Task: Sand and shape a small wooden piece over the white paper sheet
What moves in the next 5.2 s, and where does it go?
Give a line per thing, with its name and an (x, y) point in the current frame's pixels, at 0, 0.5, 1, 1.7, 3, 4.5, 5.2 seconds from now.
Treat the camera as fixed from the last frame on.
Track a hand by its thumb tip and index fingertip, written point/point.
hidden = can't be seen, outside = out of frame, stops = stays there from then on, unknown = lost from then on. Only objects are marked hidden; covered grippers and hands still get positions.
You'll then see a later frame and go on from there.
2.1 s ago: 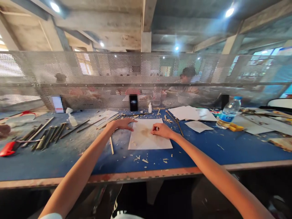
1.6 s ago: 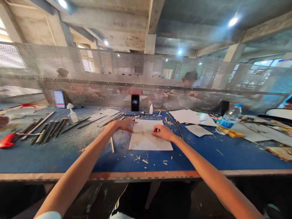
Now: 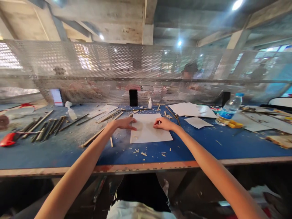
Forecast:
left hand: (136, 130)/(137, 123) (136, 130)/(137, 122) (136, 130)/(138, 122) (136, 130)/(137, 122) (135, 114)/(137, 114) (151, 119)/(152, 120) (153, 121)/(153, 122)
right hand: (153, 127)/(154, 127) (153, 126)/(155, 126) (154, 127)/(156, 126) (155, 125)/(157, 125) (153, 126)/(156, 125) (163, 103)/(151, 112) (161, 104)/(151, 114)

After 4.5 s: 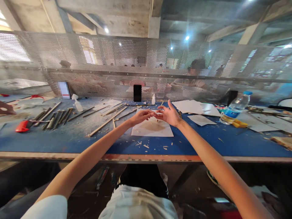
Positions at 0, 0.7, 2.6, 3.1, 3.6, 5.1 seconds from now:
right hand: (168, 99)/(155, 108) (165, 101)/(155, 110) (158, 122)/(158, 122) (156, 121)/(156, 121) (156, 121)/(156, 122) (157, 122)/(158, 123)

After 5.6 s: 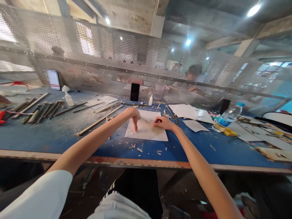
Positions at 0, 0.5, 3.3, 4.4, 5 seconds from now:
left hand: (141, 131)/(141, 121) (136, 131)/(139, 122) (142, 126)/(144, 118) (141, 119)/(141, 115) (129, 128)/(137, 118)
right hand: (153, 124)/(154, 125) (154, 123)/(156, 124) (157, 109)/(155, 112) (149, 120)/(150, 119) (150, 122)/(149, 122)

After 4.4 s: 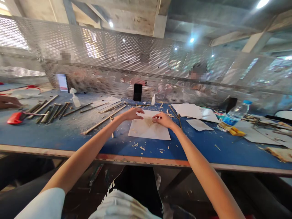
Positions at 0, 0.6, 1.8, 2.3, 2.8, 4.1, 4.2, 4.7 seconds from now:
left hand: (143, 119)/(144, 114) (132, 127)/(140, 118) (132, 127)/(140, 119) (134, 127)/(141, 119) (134, 127)/(140, 118) (133, 128)/(141, 118) stops

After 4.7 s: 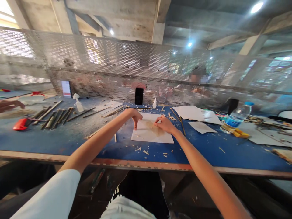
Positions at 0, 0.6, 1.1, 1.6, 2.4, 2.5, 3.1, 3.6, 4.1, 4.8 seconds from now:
left hand: (135, 133)/(143, 122) (135, 133)/(143, 122) (135, 134)/(144, 123) (134, 133)/(143, 122) (136, 132)/(142, 122) (140, 130)/(144, 121) (157, 114)/(156, 112) (157, 115)/(158, 113) (157, 116)/(157, 112) (158, 118)/(160, 113)
right hand: (155, 124)/(156, 125) (155, 125)/(156, 125) (155, 125)/(156, 125) (154, 126)/(156, 127) (154, 125)/(155, 125) (154, 117)/(155, 118) (173, 104)/(164, 109) (172, 104)/(163, 109) (172, 104)/(163, 108) (172, 104)/(161, 109)

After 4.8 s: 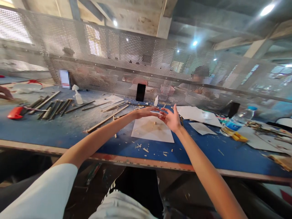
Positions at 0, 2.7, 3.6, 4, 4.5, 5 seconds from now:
right hand: (175, 103)/(163, 107) (154, 123)/(155, 124) stops

